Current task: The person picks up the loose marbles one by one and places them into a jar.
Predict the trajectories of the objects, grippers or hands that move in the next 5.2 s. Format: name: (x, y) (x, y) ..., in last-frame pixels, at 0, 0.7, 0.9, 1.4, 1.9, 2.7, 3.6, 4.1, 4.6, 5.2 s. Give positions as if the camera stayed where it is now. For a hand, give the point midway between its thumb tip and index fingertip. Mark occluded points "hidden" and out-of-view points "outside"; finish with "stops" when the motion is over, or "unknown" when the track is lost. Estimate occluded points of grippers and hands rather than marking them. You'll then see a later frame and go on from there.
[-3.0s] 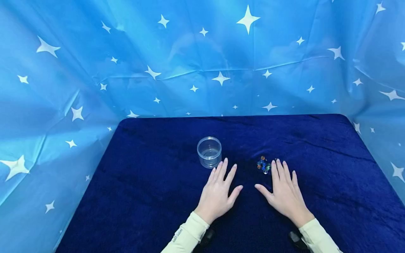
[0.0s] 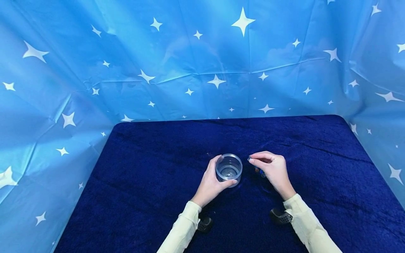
dark glass marble: (249, 159) (234, 162) (233, 162) (233, 162) hidden hidden hidden hidden hidden hidden
right hand: (235, 155) (221, 158) (220, 158) (219, 159) (220, 159) (229, 156) (251, 155) (255, 158) (253, 159) (251, 161)

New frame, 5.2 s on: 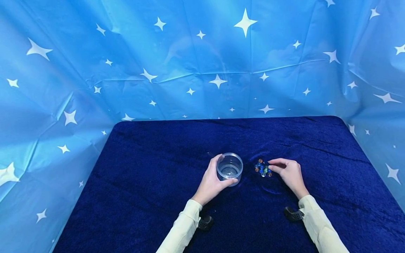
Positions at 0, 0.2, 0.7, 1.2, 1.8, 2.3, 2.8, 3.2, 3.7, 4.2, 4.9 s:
blue glass marble: (270, 167) (270, 167) (270, 166) (271, 164) (271, 159) (258, 155) (238, 159) (232, 161) (232, 163) (231, 165) (227, 166)
right hand: (251, 160) (252, 160) (252, 161) (254, 159) (254, 155) (243, 150) (224, 155) (219, 157) (218, 159) stops

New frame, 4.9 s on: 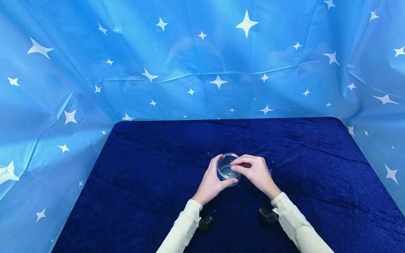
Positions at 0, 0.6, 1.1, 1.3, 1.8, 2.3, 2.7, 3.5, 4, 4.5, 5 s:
blue-green glass marble: (270, 171) (270, 171) (270, 171) (270, 171) (270, 171) (270, 171) (270, 171) (269, 169) (269, 169) (271, 165) (266, 163)
right hand: (218, 162) (221, 159) (228, 156) (232, 155) (243, 153) (251, 155) (253, 161) (252, 165) (252, 165) (254, 161) (250, 158)

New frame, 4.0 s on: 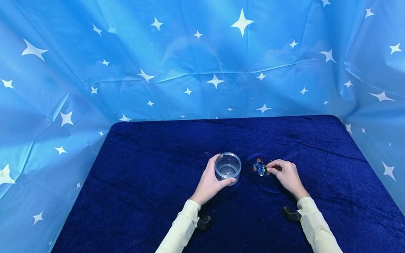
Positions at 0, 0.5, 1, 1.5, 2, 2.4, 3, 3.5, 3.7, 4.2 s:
blue-green glass marble: (267, 168) (269, 164) (264, 162) (250, 159) (239, 162) (236, 162) (232, 164) (231, 164) (232, 164) (229, 170)
right hand: (250, 164) (252, 160) (248, 158) (235, 155) (225, 158) (222, 158) (219, 160) stops

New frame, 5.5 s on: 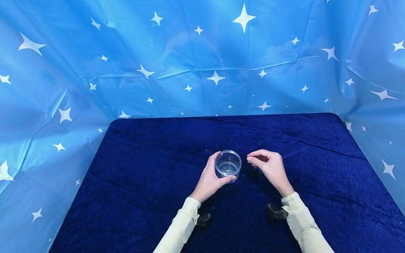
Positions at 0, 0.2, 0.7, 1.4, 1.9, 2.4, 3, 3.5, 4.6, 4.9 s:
amber glass marble: hidden hidden (267, 171) (267, 171) (267, 170) (268, 162) (261, 155) (247, 157) (237, 160) (236, 161)
right hand: (232, 154) (235, 153) (242, 155) (249, 163) (250, 166) (251, 159) (245, 151) (234, 153) (223, 157) (223, 157)

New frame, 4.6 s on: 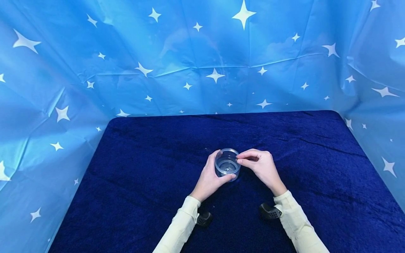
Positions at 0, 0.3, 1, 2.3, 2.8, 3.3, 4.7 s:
right hand: (223, 155) (223, 156) (222, 156) (225, 155) (234, 155) (240, 155) (246, 156)

